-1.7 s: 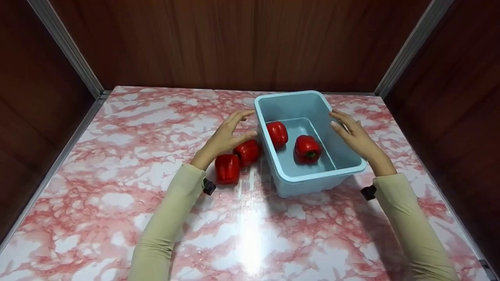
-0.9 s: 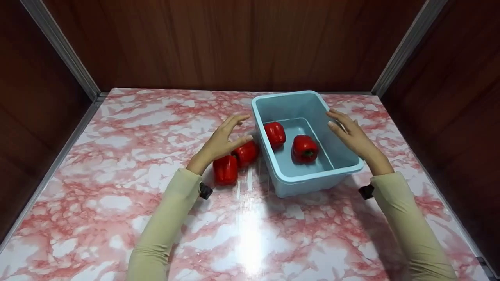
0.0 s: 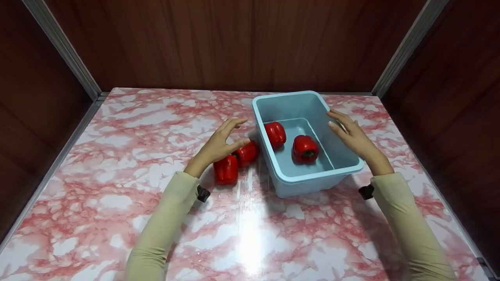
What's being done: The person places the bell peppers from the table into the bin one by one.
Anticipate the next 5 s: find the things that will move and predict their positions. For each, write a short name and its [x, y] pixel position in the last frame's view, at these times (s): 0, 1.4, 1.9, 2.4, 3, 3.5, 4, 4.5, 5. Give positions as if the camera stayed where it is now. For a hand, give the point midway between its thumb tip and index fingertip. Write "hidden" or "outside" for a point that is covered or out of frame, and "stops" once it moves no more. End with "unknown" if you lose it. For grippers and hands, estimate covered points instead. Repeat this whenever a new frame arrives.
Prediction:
left hand: [252, 128] [249, 136] [249, 138] [246, 140] [246, 144] [244, 148] [241, 151] [238, 154] [238, 156]

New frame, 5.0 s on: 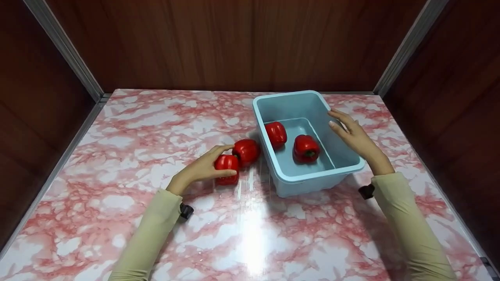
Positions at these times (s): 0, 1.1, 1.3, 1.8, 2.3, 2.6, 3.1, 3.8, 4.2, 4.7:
left hand: [238, 156] [237, 163] [237, 164] [238, 167] [237, 169] [238, 168] [238, 165] [240, 164] [240, 162] [239, 159]

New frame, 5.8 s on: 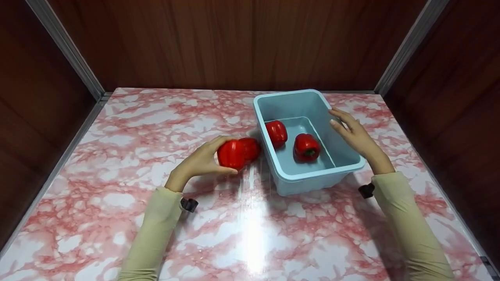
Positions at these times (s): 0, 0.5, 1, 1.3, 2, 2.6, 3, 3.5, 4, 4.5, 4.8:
red bell pepper: [231, 155] [232, 152] [235, 150] [236, 149] [237, 147] [239, 146] [240, 144] [241, 143] [243, 142] stops
left hand: [241, 153] [242, 151] [245, 149] [246, 148] [246, 145] [248, 144] [249, 143] [251, 142] [251, 140] stops

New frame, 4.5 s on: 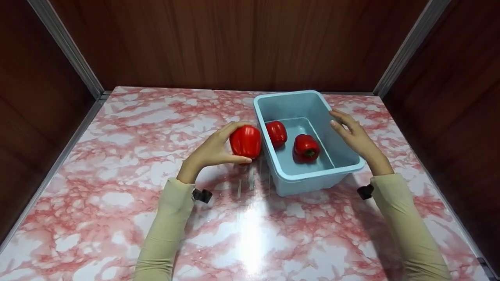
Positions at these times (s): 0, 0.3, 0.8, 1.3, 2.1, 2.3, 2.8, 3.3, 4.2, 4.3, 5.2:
red bell pepper: [245, 141] [245, 141] [247, 140] [250, 138] [254, 136] [256, 135] [259, 135] [261, 135] [265, 133] [266, 133] [269, 130]
left hand: [254, 140] [254, 139] [256, 138] [259, 136] [263, 133] [265, 134] [267, 133] [269, 132] unknown

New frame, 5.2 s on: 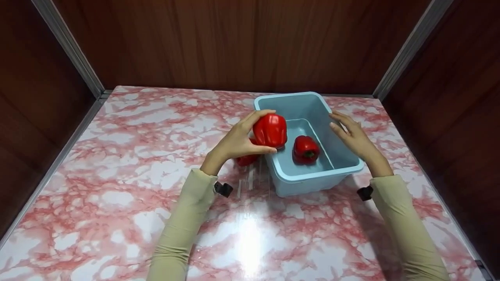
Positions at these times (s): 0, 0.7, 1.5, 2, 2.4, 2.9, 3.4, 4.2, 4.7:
red bell pepper: [270, 130] [274, 129] [279, 130] [282, 131] [285, 133] [289, 169] stops
left hand: [278, 128] [284, 128] [288, 128] [292, 129] [295, 129] [290, 126] [289, 126] [283, 127] [280, 127]

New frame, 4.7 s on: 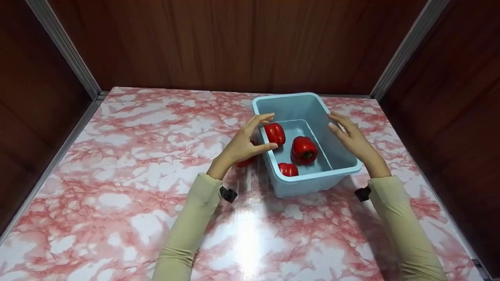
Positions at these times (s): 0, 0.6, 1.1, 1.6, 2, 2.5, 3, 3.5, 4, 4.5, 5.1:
left hand: [278, 128] [277, 128] [274, 128] [271, 128] [268, 127] [267, 128] [264, 129] [260, 130] [258, 131] stops

